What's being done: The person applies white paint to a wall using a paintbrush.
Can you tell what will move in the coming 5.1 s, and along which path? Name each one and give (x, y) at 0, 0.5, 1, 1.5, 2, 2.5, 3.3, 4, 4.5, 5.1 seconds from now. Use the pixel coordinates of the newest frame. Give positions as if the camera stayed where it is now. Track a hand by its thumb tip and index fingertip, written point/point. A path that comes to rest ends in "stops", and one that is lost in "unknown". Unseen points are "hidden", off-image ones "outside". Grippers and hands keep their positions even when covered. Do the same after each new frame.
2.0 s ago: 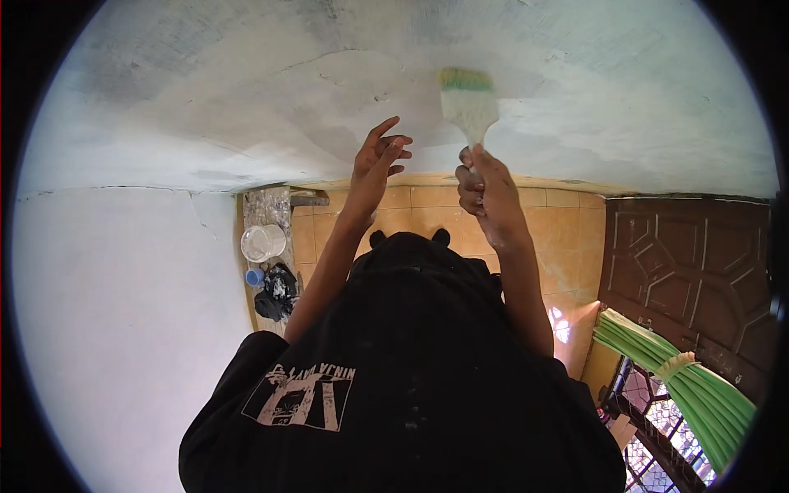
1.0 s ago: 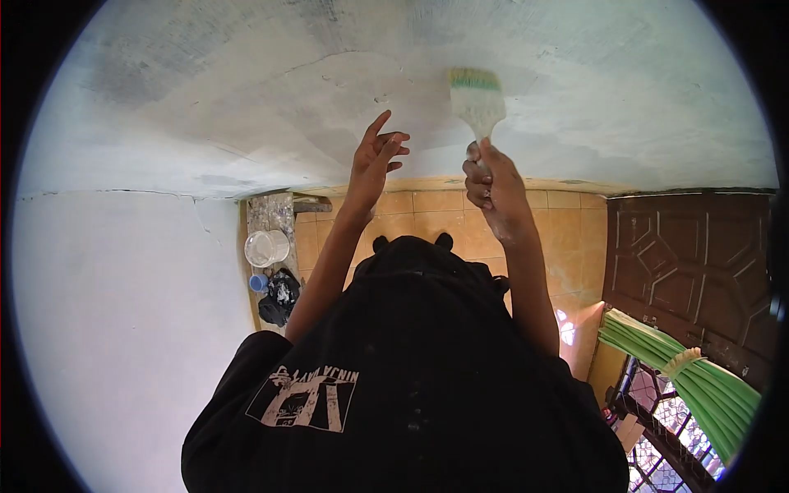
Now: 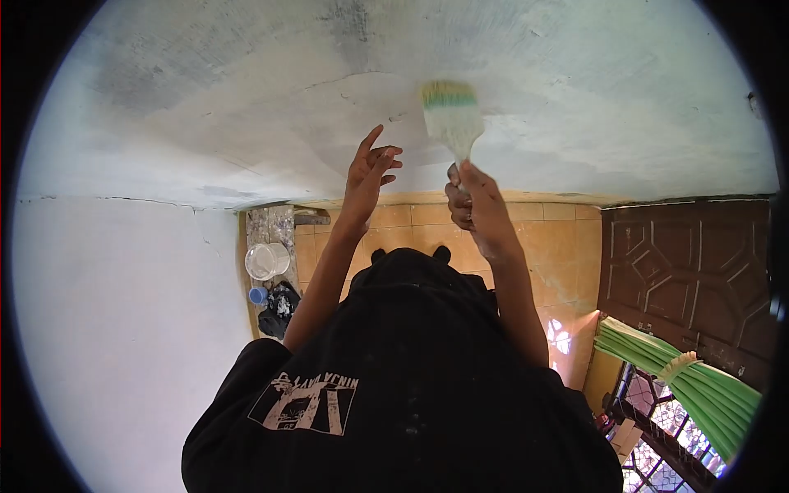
wide white paintbrush with yellow-green bristles: (455, 124) (432, 141) (401, 113) (412, 133) (367, 146) (344, 127) (257, 145) (273, 155) (232, 170) (234, 160)
left hand: (392, 150)/(383, 131) (356, 155)/(347, 134) (353, 167)/(343, 146) (341, 176)/(328, 154) (309, 183)/(299, 160) (266, 180)/(261, 154) (256, 187)/(255, 172) (231, 191)/(232, 171) (198, 186)/(200, 166) (181, 181)/(177, 161)
right hand: (465, 158)/(457, 185) (434, 167)/(427, 188) (417, 146)/(406, 177) (416, 162)/(412, 185) (379, 167)/(377, 189) (348, 152)/(349, 175) (270, 173)/(270, 198) (274, 182)/(273, 199) (238, 190)/(240, 208) (236, 186)/(241, 204)

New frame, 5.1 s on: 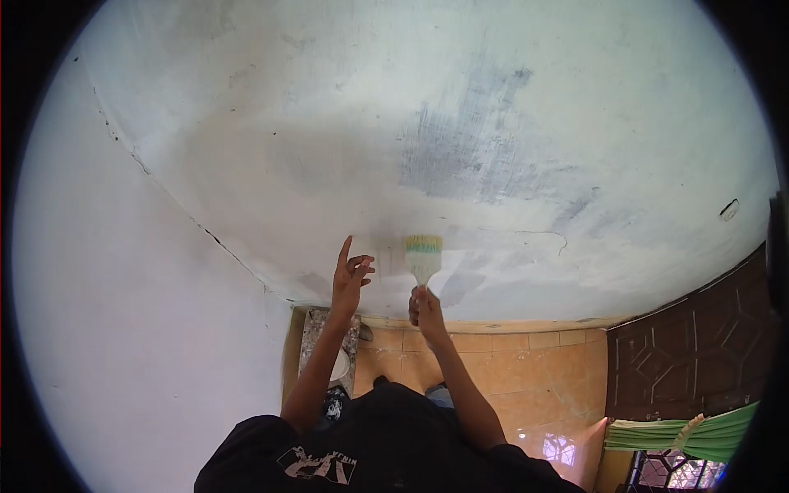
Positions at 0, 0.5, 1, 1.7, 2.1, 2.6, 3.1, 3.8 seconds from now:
wide white paintbrush with yellow-green bristles: (423, 264) (396, 262) (395, 268) (387, 218) (368, 287) (348, 239) (357, 253) (359, 332)
left hand: (368, 262)/(350, 239) (356, 258)/(343, 238) (352, 254)/(336, 236) (346, 255)/(334, 236) (326, 257)/(315, 236) (321, 258)/(318, 240) (317, 300)/(318, 285) (325, 367)/(323, 358)
right hand: (422, 287)/(416, 303) (403, 285)/(396, 305) (397, 289)/(394, 306) (391, 253)/(385, 275) (368, 302)/(364, 316) (350, 271)/(342, 288) (361, 281)/(353, 296) (369, 347)/(366, 357)

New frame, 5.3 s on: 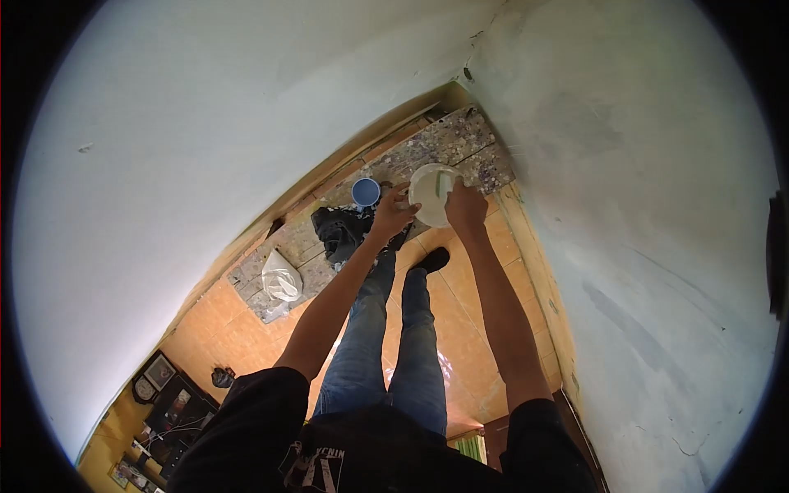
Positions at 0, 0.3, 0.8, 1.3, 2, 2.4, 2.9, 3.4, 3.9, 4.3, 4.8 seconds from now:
wide white paintbrush with yellow-green bristles: (444, 185) (434, 182) (438, 187) (438, 187) (427, 195) (431, 197) (434, 194) (426, 195) (434, 192) (431, 196) (449, 213)
right hand: (449, 193)/(459, 186) (438, 195)/(446, 182) (434, 197)/(441, 182) (443, 198)/(439, 183) (436, 203)/(434, 191) (441, 209)/(447, 211) (433, 192)/(444, 197) (424, 196)/(435, 201) (436, 192)/(445, 202) (445, 201)/(449, 206) (460, 229)/(463, 234)

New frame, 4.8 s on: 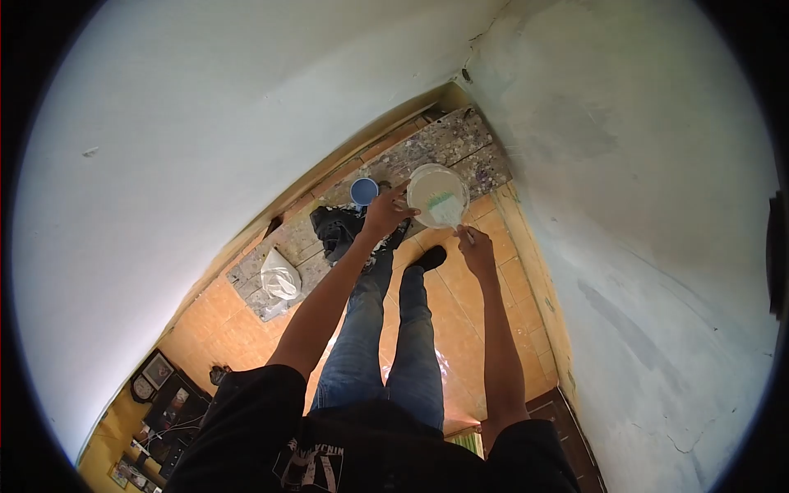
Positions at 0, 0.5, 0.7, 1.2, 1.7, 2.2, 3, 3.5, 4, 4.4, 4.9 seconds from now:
wide white paintbrush with yellow-green bristles: (446, 213) (438, 204) (432, 194) (427, 195) (435, 198) (441, 212) (585, 370) hidden (713, 418) hidden hidden
left hand: (418, 215)/(407, 181) (419, 217)/(403, 182) (420, 217)/(405, 180) (418, 221)/(409, 180) (420, 219)/(409, 179) (418, 218)/(404, 185) (423, 277)/(425, 258) (577, 328)/(590, 303) (552, 317)/(563, 290) (631, 346)/(639, 315) (662, 351)/(667, 323)
right hand: (457, 229)/(460, 233) (443, 218)/(456, 210) (438, 212)/(448, 213) (422, 196)/(438, 198) (435, 202)/(442, 213) (450, 237)/(444, 242) (563, 395)/(540, 397) unknown

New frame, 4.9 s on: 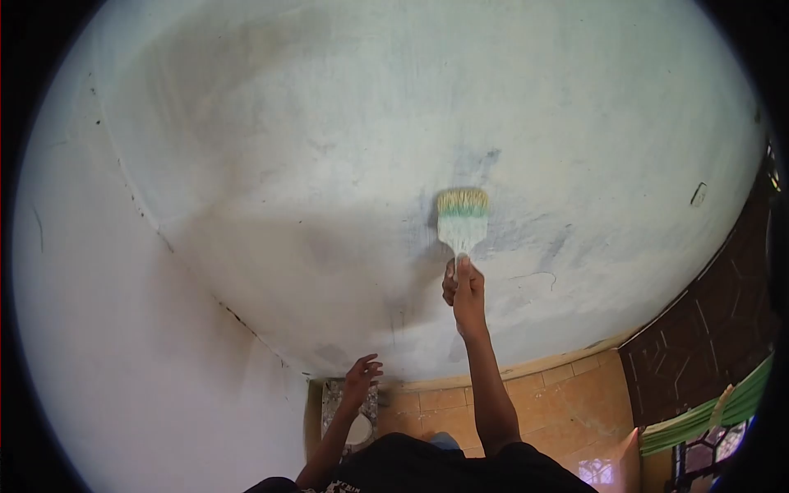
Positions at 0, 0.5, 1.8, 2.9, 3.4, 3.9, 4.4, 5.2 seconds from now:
wide white paintbrush with yellow-green bristles: (462, 229) (483, 230) (499, 254) (516, 248) (518, 241) (516, 276) (493, 307) (480, 263)
left hand: (376, 364)/(376, 355) (390, 358)/(391, 349) (414, 339)/(401, 322) (444, 332)/(438, 321) (460, 337)/(457, 328) (459, 346)/(456, 338) (450, 352)/(448, 344) (416, 338)/(415, 330)
right hand: (466, 257)/(451, 280) (486, 259)/(471, 280) (503, 274)/(495, 299) (522, 267)/(512, 287) (527, 261)/(522, 287) (520, 294)/(515, 316) (495, 321)/(493, 340) (485, 285)/(478, 309)

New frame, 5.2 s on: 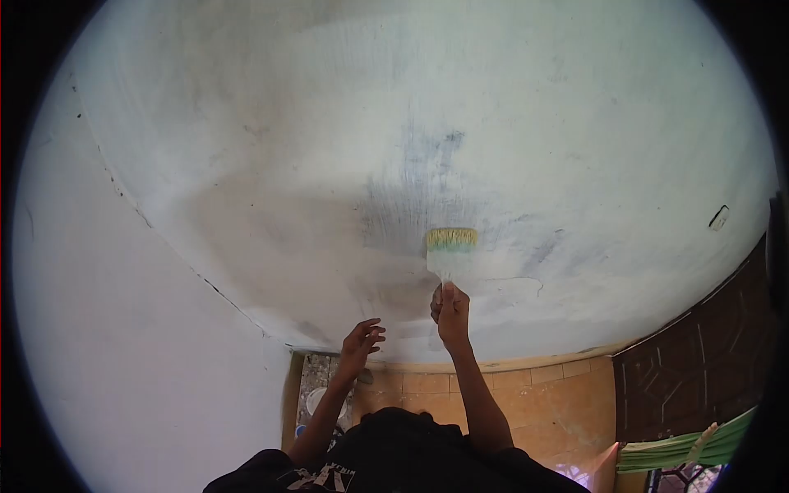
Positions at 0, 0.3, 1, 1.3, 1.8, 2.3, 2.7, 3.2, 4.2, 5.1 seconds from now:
wide white paintbrush with yellow-green bristles: (450, 261) (434, 314) (413, 303) (410, 285) (393, 279) (359, 279) (365, 320) (360, 335) (393, 297) (362, 294)
left hand: (376, 332)/(378, 321) (372, 331)/(375, 321) (343, 322)/(333, 301) (331, 315)/(310, 290) (331, 316)/(313, 286) (317, 322)/(304, 297) (314, 326)/(303, 303) (317, 335)/(310, 314) (331, 330)/(326, 309) (323, 339)/(319, 318)
right hand: (451, 286)/(442, 311) (436, 329)/(428, 349) (414, 321)/(407, 343) (408, 302)/(403, 322) (395, 297)/(393, 319) (363, 299)/(364, 321) (366, 335)/(368, 352) (364, 349)/(364, 367) (391, 311)/(386, 332) (360, 317)/(358, 339)

